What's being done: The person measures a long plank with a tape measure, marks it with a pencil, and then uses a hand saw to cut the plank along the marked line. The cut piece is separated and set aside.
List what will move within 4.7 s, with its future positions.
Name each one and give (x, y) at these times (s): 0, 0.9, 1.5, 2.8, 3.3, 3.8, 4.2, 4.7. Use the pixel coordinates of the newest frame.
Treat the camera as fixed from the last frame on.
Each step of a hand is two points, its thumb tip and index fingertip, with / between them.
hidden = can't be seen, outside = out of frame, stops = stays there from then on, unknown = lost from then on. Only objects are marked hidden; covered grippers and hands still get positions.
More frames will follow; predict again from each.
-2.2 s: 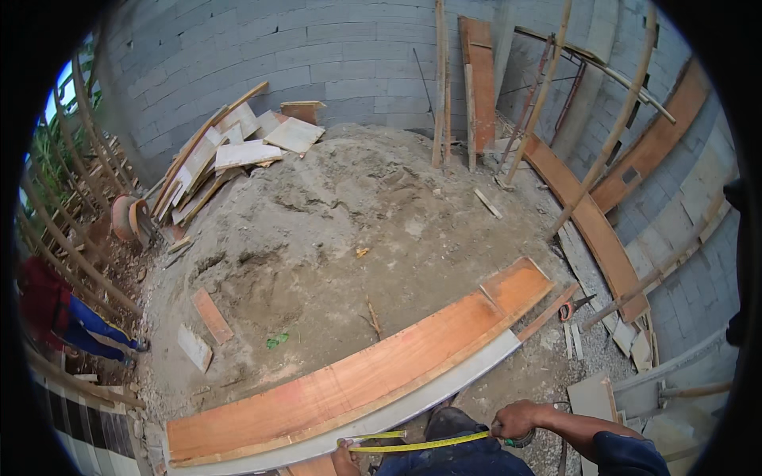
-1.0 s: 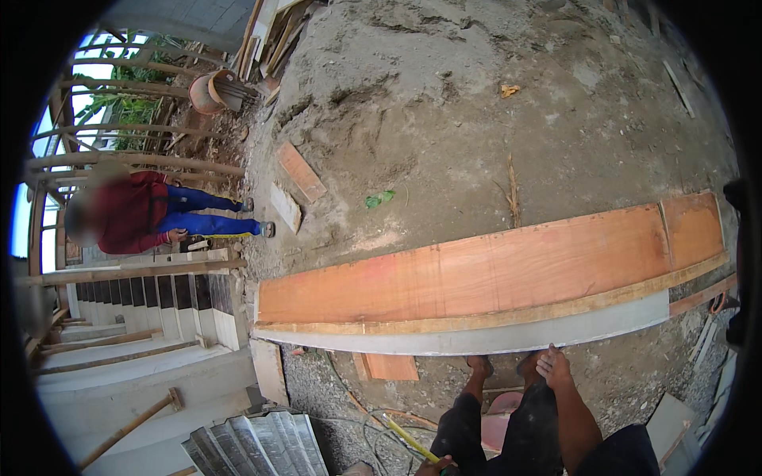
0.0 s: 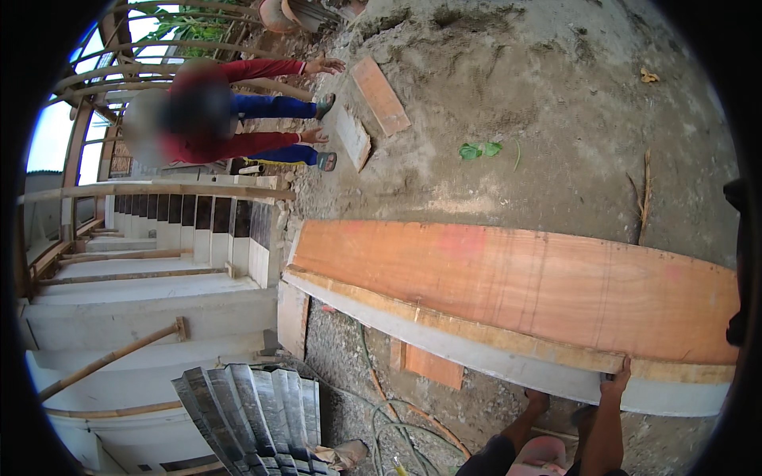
green and black tape measure with yellow blade: hidden outside (494, 410) (516, 397) (518, 409) (529, 405) (467, 468) outside
long plywood plank with orange and whitish faces: (524, 292) (550, 331) (514, 330) (497, 299) (475, 292) (462, 293) (447, 296) (440, 279)
left hand: outside outside (515, 400)/(502, 389) (523, 390)/(523, 385) (520, 392)/(520, 383) (524, 382)/(526, 376) (452, 449)/(467, 453) outside
right hand: (629, 352)/(621, 355) (647, 393)/(643, 386) (670, 419)/(659, 414) (683, 400)/(672, 406) (678, 413)/(673, 424) (632, 409)/(655, 380) (495, 382)/(499, 316) (500, 364)/(499, 313)

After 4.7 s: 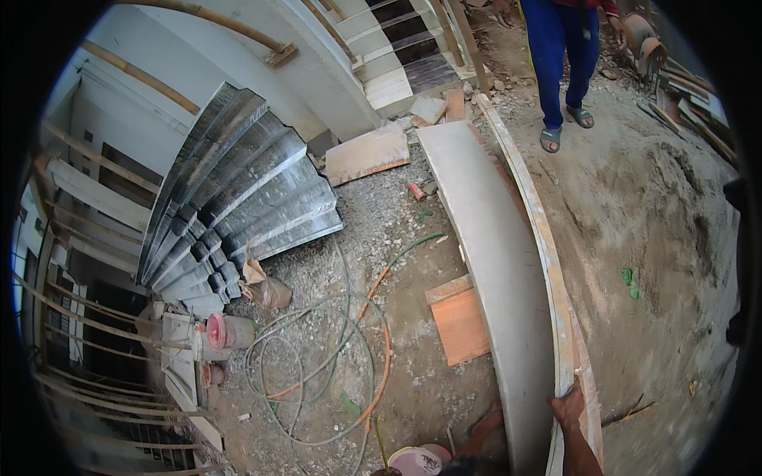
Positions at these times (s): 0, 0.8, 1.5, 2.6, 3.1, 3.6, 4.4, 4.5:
green and black tape measure with yellow blade: (387, 470) (385, 448) (404, 426) outside outside (516, 346) (514, 303) (515, 305)
long plywood plank with orange and whitish faces: (557, 309) (535, 303) (516, 311) (492, 351) stops
left hand: (395, 471)/(398, 472) (398, 463)/(400, 465) (413, 444)/(414, 447) (509, 453)/(505, 455) (491, 317)/(490, 333) (470, 350)/(466, 359) (423, 462)/(422, 468) (424, 459)/(424, 465)
right hand: (550, 400)/(578, 375) (550, 422)/(568, 396) (579, 372)/(583, 364) (503, 457)/(496, 450) outside (517, 320)/(514, 335) (514, 277)/(515, 286) (515, 278)/(517, 288)

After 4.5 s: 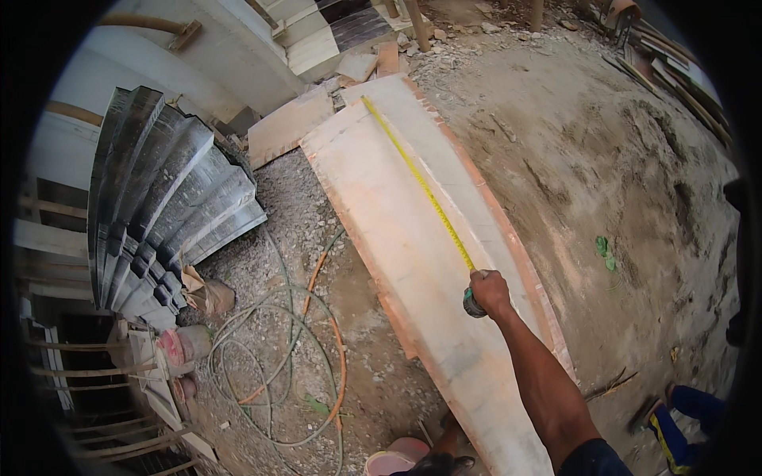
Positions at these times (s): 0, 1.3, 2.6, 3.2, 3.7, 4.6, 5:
green and black tape measure with yellow blade: (475, 302) outside outside outside outside outside outside
left hand: outside (407, 447)/(399, 445) outside outside outside outside outside
right hand: (473, 270)/(475, 279) outside outside outside outside outside outside

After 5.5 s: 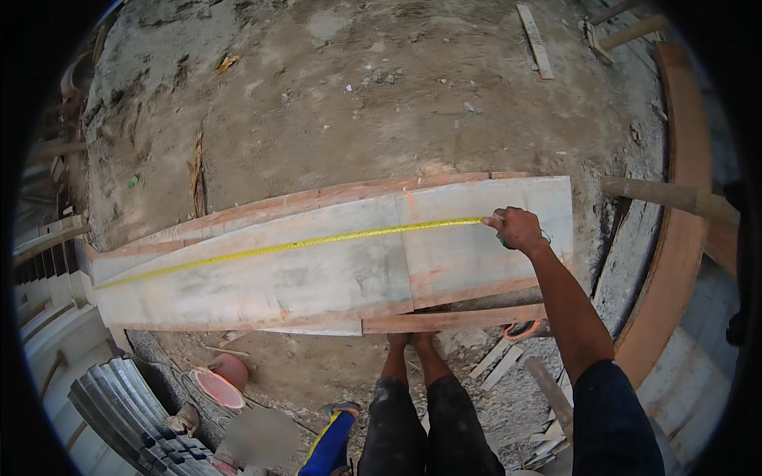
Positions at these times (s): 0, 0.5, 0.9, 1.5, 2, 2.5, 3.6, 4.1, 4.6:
green and black tape measure with yellow blade: (508, 234) (504, 230) (571, 210) (563, 206) (558, 198) (557, 198) (560, 184) stops
left hand: (350, 472)/(355, 474) (319, 459)/(323, 455) (386, 462)/(385, 462) (403, 470)/(399, 471) (408, 424)/(405, 418) (462, 343)/(459, 352) (551, 178)/(543, 176) (552, 180)/(546, 175) (549, 176)/(550, 175)
right hand: (486, 221)/(498, 222) (481, 217)/(492, 217) (554, 198)/(560, 197) (549, 192)/(558, 195) (546, 182)/(556, 186) (544, 182)/(556, 187) (550, 181)/(554, 175) (546, 189)/(553, 178) (551, 183)/(553, 179)

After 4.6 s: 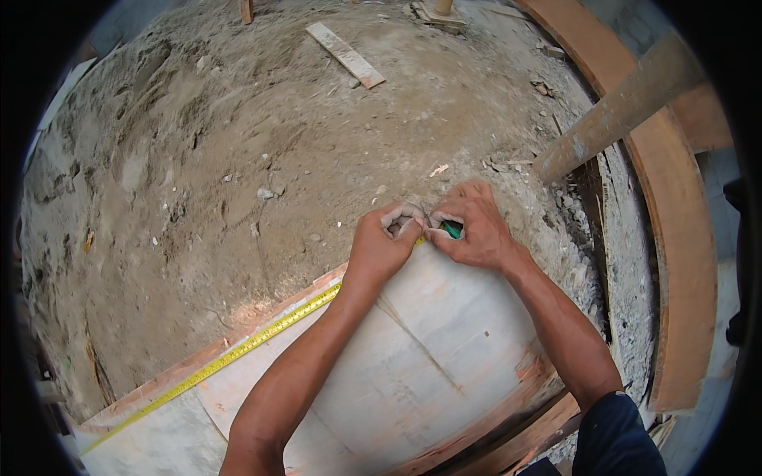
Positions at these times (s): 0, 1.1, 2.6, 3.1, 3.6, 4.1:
thin gray marking pencil: (426, 226) (475, 267) (426, 261) (426, 264) (424, 263) (431, 274)
left hand: (422, 224)/(424, 220) (412, 236)/(412, 226) (412, 234)/(411, 216) (416, 230)/(413, 222) stops
right hand: (433, 234)/(437, 222) (460, 263)/(453, 249) (422, 263)/(424, 253) (423, 267)/(425, 256) (425, 271)/(427, 262) (442, 282)/(441, 277)

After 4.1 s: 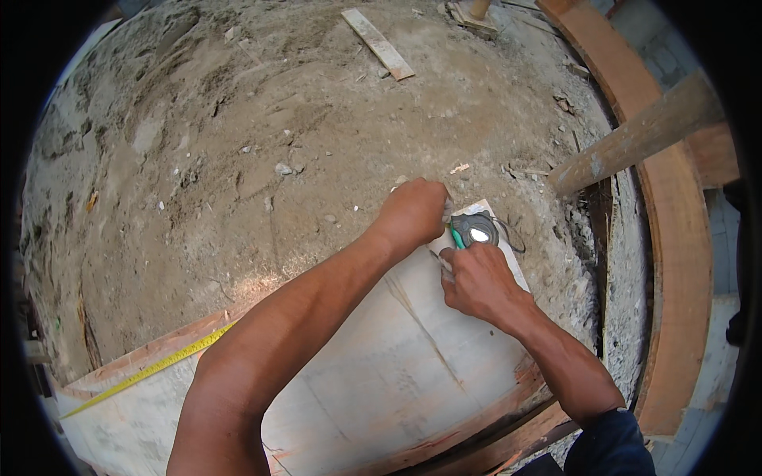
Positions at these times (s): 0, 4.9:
green and black tape measure with yellow blade: (475, 232) (502, 442)
left hand: (432, 220)/(433, 215) (166, 442)/(172, 435)

